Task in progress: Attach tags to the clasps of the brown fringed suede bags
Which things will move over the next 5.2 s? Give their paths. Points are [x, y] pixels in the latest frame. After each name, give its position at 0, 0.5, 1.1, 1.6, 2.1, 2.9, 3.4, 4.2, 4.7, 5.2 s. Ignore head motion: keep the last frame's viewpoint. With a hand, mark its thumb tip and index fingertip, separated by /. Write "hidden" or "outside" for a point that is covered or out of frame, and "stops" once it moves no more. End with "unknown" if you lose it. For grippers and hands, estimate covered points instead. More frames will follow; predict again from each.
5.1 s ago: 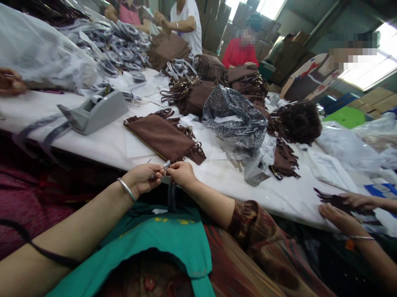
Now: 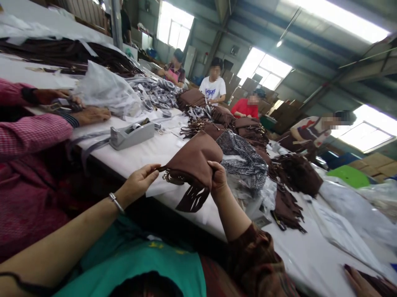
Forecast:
brown fringed suede bag: [194, 162] [228, 158] [231, 152] [203, 136] [187, 154] [193, 158] stops
brown wrist strap with gold clasp: hidden [189, 180] [199, 174] [170, 178] [154, 190] [177, 194] [199, 204] [191, 184] [192, 180] [192, 183]
left hand: [160, 174]/[161, 167] [163, 172]/[161, 173] [195, 143]/[193, 154] [175, 169]/[179, 166] [168, 177]/[166, 181] [182, 198]/[181, 203] [186, 184]/[190, 180] [190, 179]/[189, 184] stops
right hand: [208, 163]/[205, 160] [240, 164]/[237, 163] [237, 158]/[234, 157] [214, 142]/[213, 141] [201, 154]/[203, 152] [173, 174]/[175, 178] [188, 184]/[188, 185] [193, 186]/[193, 183] [193, 183]/[191, 183] [193, 187]/[192, 186]

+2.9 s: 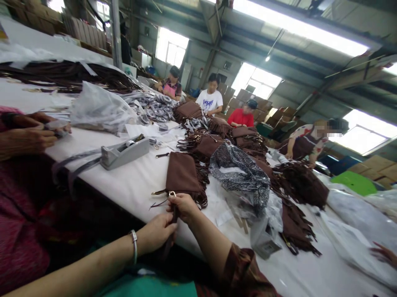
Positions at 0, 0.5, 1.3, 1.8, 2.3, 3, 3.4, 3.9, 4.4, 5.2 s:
brown fringed suede bag: [184, 174] [184, 174] [184, 174] [184, 174] [184, 174] [184, 174] [187, 183] [186, 183] [188, 182] [195, 200]
brown wrist strap with gold clasp: [173, 221] [198, 232] [189, 206] [189, 201] [190, 205] [197, 219] [199, 224] [199, 225] [201, 223] [208, 188]
left hand: [178, 226]/[177, 233] [183, 207]/[188, 202] [188, 201]/[186, 206] [187, 200]/[185, 205] [188, 203]/[186, 207] [186, 211]/[187, 215] [169, 166]/[165, 166] [169, 168]/[165, 167] [181, 159]/[178, 160] [194, 176]/[195, 167]
right hand: [168, 196]/[171, 200] [184, 208]/[185, 208] [191, 209]/[191, 205] [191, 205]/[189, 204] [191, 209]/[190, 208] [190, 200]/[188, 197] [191, 196]/[187, 194] [190, 197]/[186, 194] [194, 194]/[190, 189] [198, 168]/[196, 161]

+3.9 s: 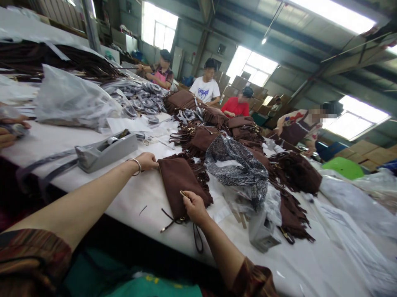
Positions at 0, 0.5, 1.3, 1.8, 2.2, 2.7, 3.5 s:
brown fringed suede bag: [180, 182] [181, 182] [188, 205] [189, 210] [188, 196] [189, 134] [168, 172]
brown wrist strap with gold clasp: [195, 227] [198, 227] [204, 190] [205, 195] [213, 192] [202, 200] [164, 248]
left hand: [160, 166]/[155, 166] [172, 156]/[170, 157] [187, 177]/[188, 167] [191, 176]/[192, 172] [187, 155]/[185, 152] [185, 151]/[188, 146] [176, 227]/[174, 232]
right hand: [184, 197]/[180, 194] [189, 195]/[184, 190] [192, 168]/[188, 160] [193, 168]/[191, 163] [200, 173]/[198, 161] [197, 183]/[193, 184] [163, 254]/[163, 260]

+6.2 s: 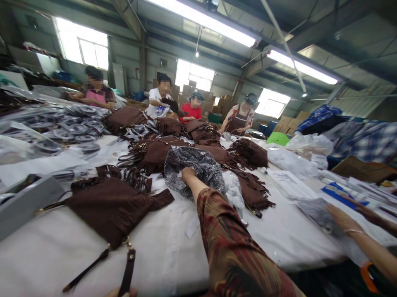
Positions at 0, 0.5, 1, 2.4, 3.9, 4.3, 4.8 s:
brown wrist strap with gold clasp: hidden [116, 291] [124, 278] [120, 282] [122, 276] [118, 283] [117, 287]
clear plastic sleeve: hidden [157, 202] outside outside outside outside outside

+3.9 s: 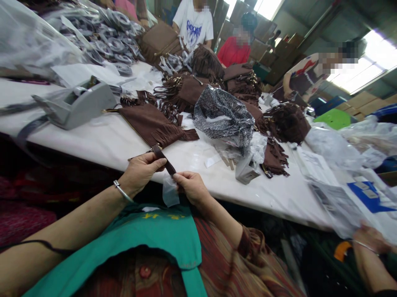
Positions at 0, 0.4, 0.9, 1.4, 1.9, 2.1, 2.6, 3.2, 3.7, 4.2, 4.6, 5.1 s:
brown wrist strap with gold clasp: [164, 161] [162, 163] [162, 164] [159, 166] [164, 174] [164, 174] [159, 180] [154, 177] [157, 174] [157, 175] [157, 174] [156, 178]
clear plastic sleeve: [171, 191] [172, 190] [171, 187] [170, 188] [171, 194] [172, 193] [161, 193] [150, 192] [157, 189] [157, 188] stops
left hand: [168, 160]/[166, 159] [165, 162]/[164, 162] [165, 164]/[165, 162] [164, 166]/[165, 168] [162, 166]/[160, 170] [163, 172]/[166, 177] [156, 173]/[159, 177] [154, 165]/[155, 171] [157, 166]/[160, 172] [156, 165]/[157, 170] [160, 160]/[160, 164] [161, 160]/[161, 165]
right hand: [173, 176]/[172, 180] [173, 174]/[169, 178] [168, 177]/[166, 175] [161, 167]/[164, 174] [162, 164]/[164, 166] [160, 160]/[163, 163] [156, 157]/[150, 156] [160, 165]/[161, 167] [161, 154]/[161, 158] stops

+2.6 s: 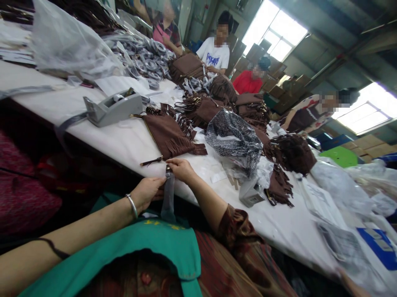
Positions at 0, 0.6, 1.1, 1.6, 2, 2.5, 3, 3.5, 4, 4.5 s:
brown wrist strap with gold clasp: [169, 186] [165, 182] [169, 180] [168, 181] [168, 180] [167, 183] [159, 179] [159, 177] [162, 182] [156, 185]
clear plastic sleeve: [169, 200] [160, 197] [167, 194] [167, 193] [166, 188] [165, 191] [155, 187] [154, 185] [157, 190] [151, 195]
left hand: [169, 178]/[170, 183] [169, 171]/[167, 177] [172, 172]/[172, 179] [171, 171]/[170, 176] [174, 167]/[174, 171] [175, 167]/[174, 172] [168, 172]/[168, 169] [169, 171]/[171, 171] [167, 177]/[170, 181] [168, 181]/[163, 186]
right hand: [170, 164]/[164, 162] [173, 172]/[173, 174] [176, 162]/[175, 165] [174, 161]/[174, 165] [176, 159]/[175, 162] [176, 161]/[175, 164] [176, 167]/[174, 163] [176, 166]/[174, 166] [176, 167]/[174, 165] [169, 176]/[163, 173]

